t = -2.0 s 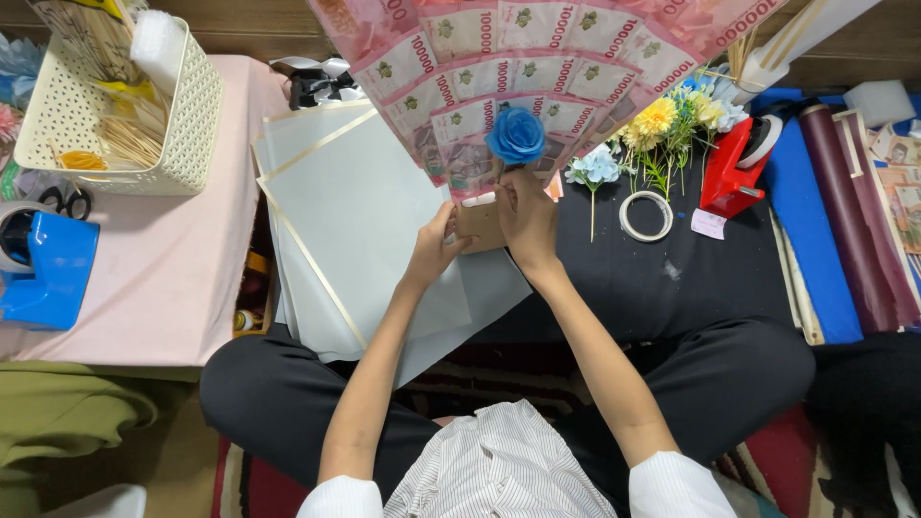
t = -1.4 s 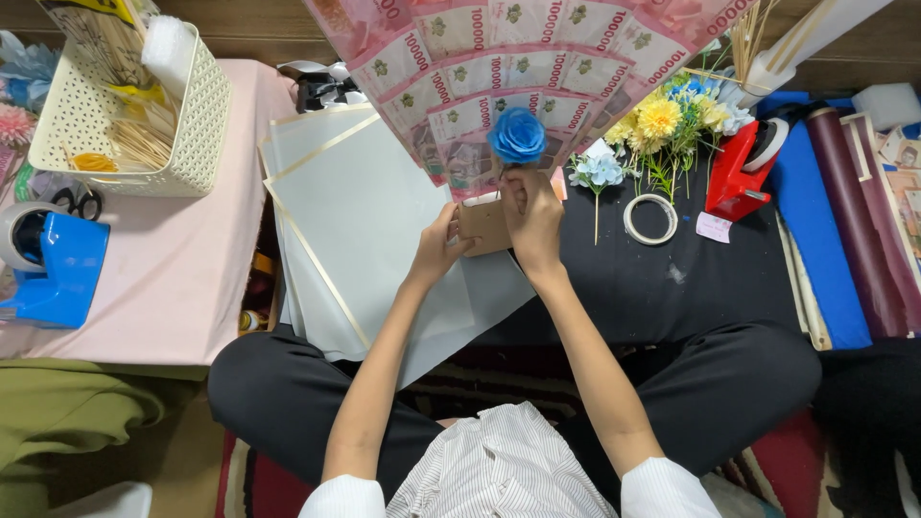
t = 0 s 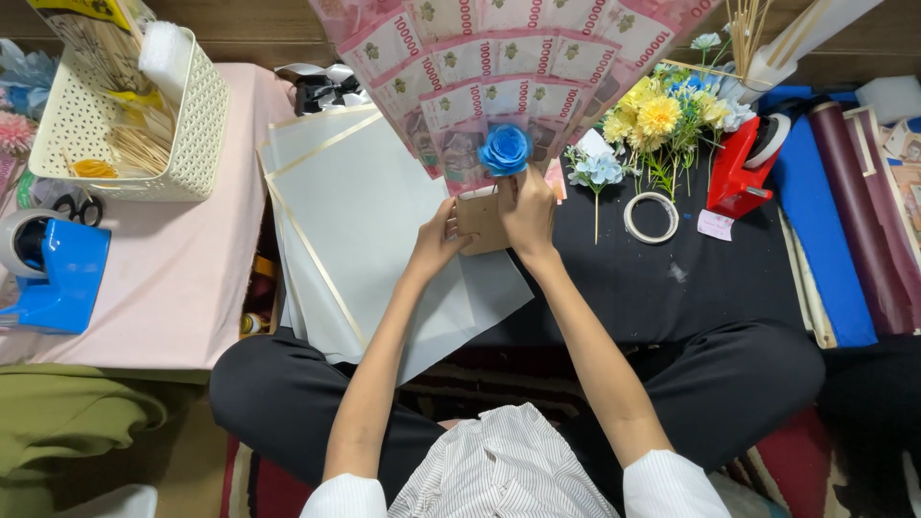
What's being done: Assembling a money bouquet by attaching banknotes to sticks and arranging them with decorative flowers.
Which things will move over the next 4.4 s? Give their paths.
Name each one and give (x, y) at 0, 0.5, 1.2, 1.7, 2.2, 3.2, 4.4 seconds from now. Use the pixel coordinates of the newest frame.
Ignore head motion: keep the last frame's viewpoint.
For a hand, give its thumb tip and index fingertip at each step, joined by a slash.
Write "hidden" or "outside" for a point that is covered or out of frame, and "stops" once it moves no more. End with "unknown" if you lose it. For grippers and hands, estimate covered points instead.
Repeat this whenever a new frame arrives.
blue artificial rose: (505, 150) (498, 162) (500, 169) (501, 171) (502, 175) (498, 177) (523, 169)
left hand: (474, 240)/(465, 198) (474, 239)/(461, 199) (473, 240)/(462, 198) (473, 243)/(463, 200) (474, 243)/(463, 201) (471, 241)/(459, 200) (515, 226)/(486, 189)
right hand: (499, 171)/(505, 184) (502, 183)/(502, 193) (502, 191)/(505, 200) (492, 174)/(502, 181) (495, 175)/(504, 186) (496, 204)/(520, 171) (513, 250)/(515, 242)

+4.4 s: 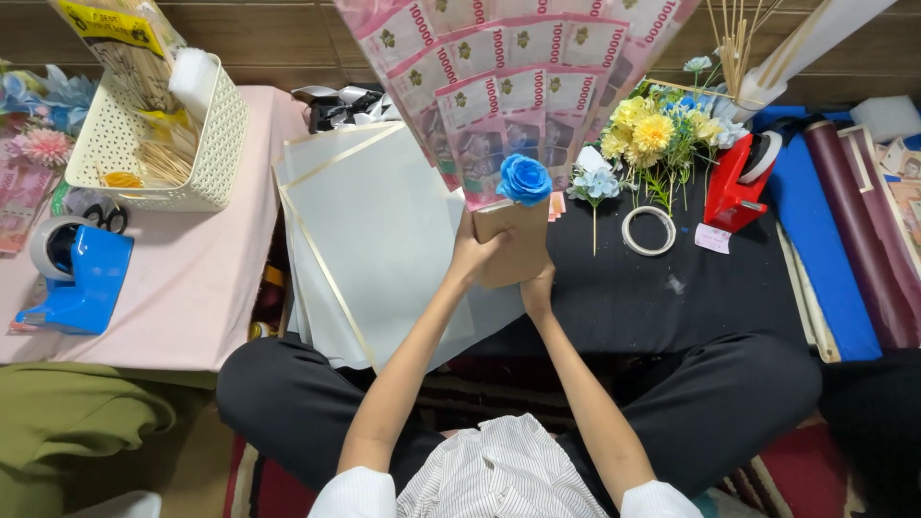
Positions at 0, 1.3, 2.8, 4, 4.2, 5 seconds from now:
banknote fan bouquet with cardboard base: (515, 94) (563, 100) (472, 97) (487, 100) (490, 98) (481, 100)
blue artificial rose: (524, 180) (551, 177) (480, 194) (484, 206) stops
left hand: (516, 233)/(488, 198) (544, 223)/(507, 180) (480, 240)/(452, 198) (483, 242)/(457, 203) stops
right hand: (516, 259)/(517, 250) (512, 264)/(513, 247) (642, 212)/(633, 205) (721, 153)/(714, 162) (719, 162)/(717, 164) (704, 164)/(703, 148)

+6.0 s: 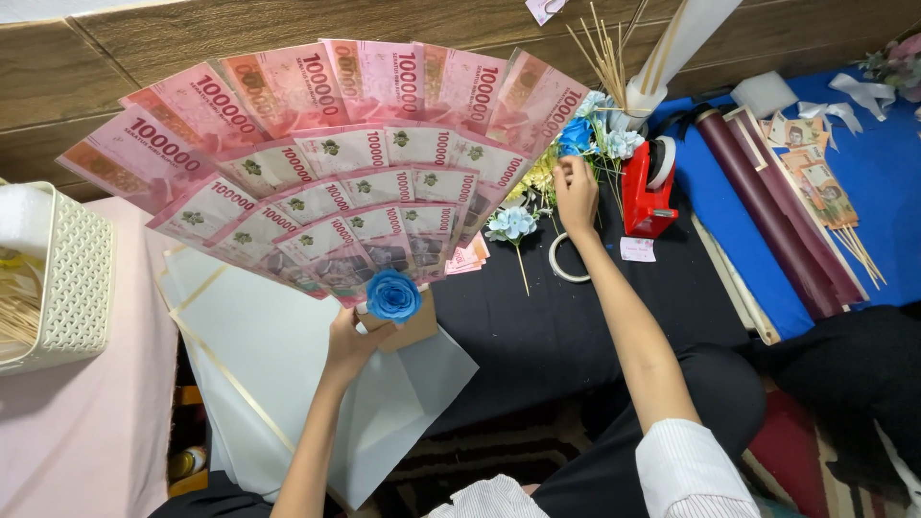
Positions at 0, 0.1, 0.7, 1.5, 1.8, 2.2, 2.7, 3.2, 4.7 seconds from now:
blue artificial rose: (574, 137) (575, 140) (573, 134) (573, 140) (603, 94) (612, 93) (490, 219) (497, 232) (481, 268)
right hand: (558, 169)/(562, 163) (567, 169)/(568, 168) (586, 156)/(580, 156) (560, 145)/(573, 143) (592, 111)/(598, 105) (609, 106)/(615, 97) (496, 258)/(499, 220) (486, 269)/(491, 255) (489, 279)/(490, 286)

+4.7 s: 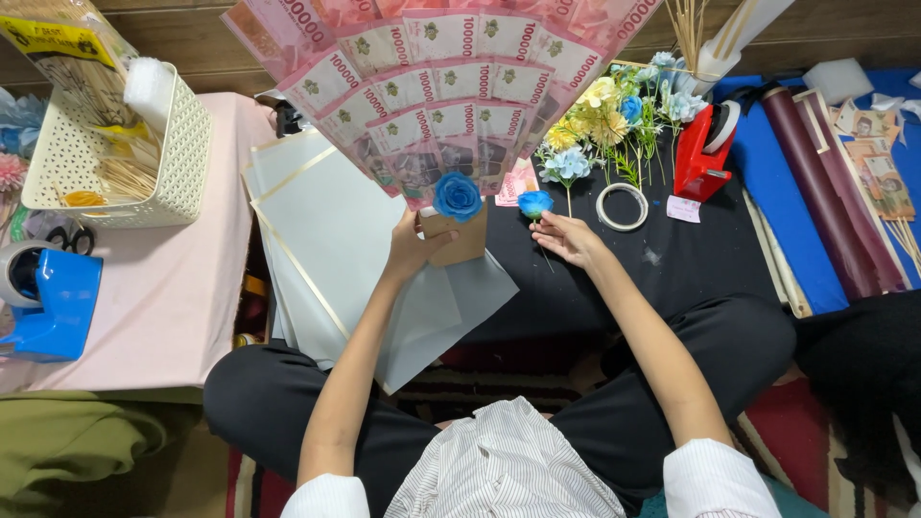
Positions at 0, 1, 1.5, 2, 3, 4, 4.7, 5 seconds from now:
blue artificial rose: (535, 204) (559, 171) (534, 168) (513, 172) (483, 182) (488, 157) (489, 144) (492, 152)
right hand: (544, 213)/(542, 221) (559, 192)/(557, 186) (534, 186)/(526, 188) (514, 193)/(509, 182) (490, 197)/(487, 176) (489, 169)/(482, 167) (496, 173)/(483, 173) (498, 169)/(486, 167)

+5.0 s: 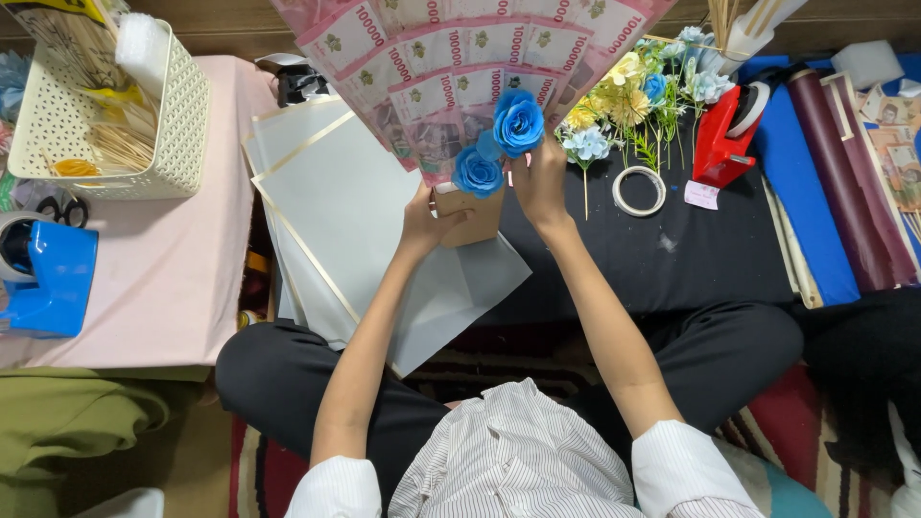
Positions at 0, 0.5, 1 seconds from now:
blue artificial rose: (518, 122) (516, 138) (512, 151)
right hand: (523, 140)/(511, 137) (511, 149)/(509, 136) (509, 165)/(505, 148)

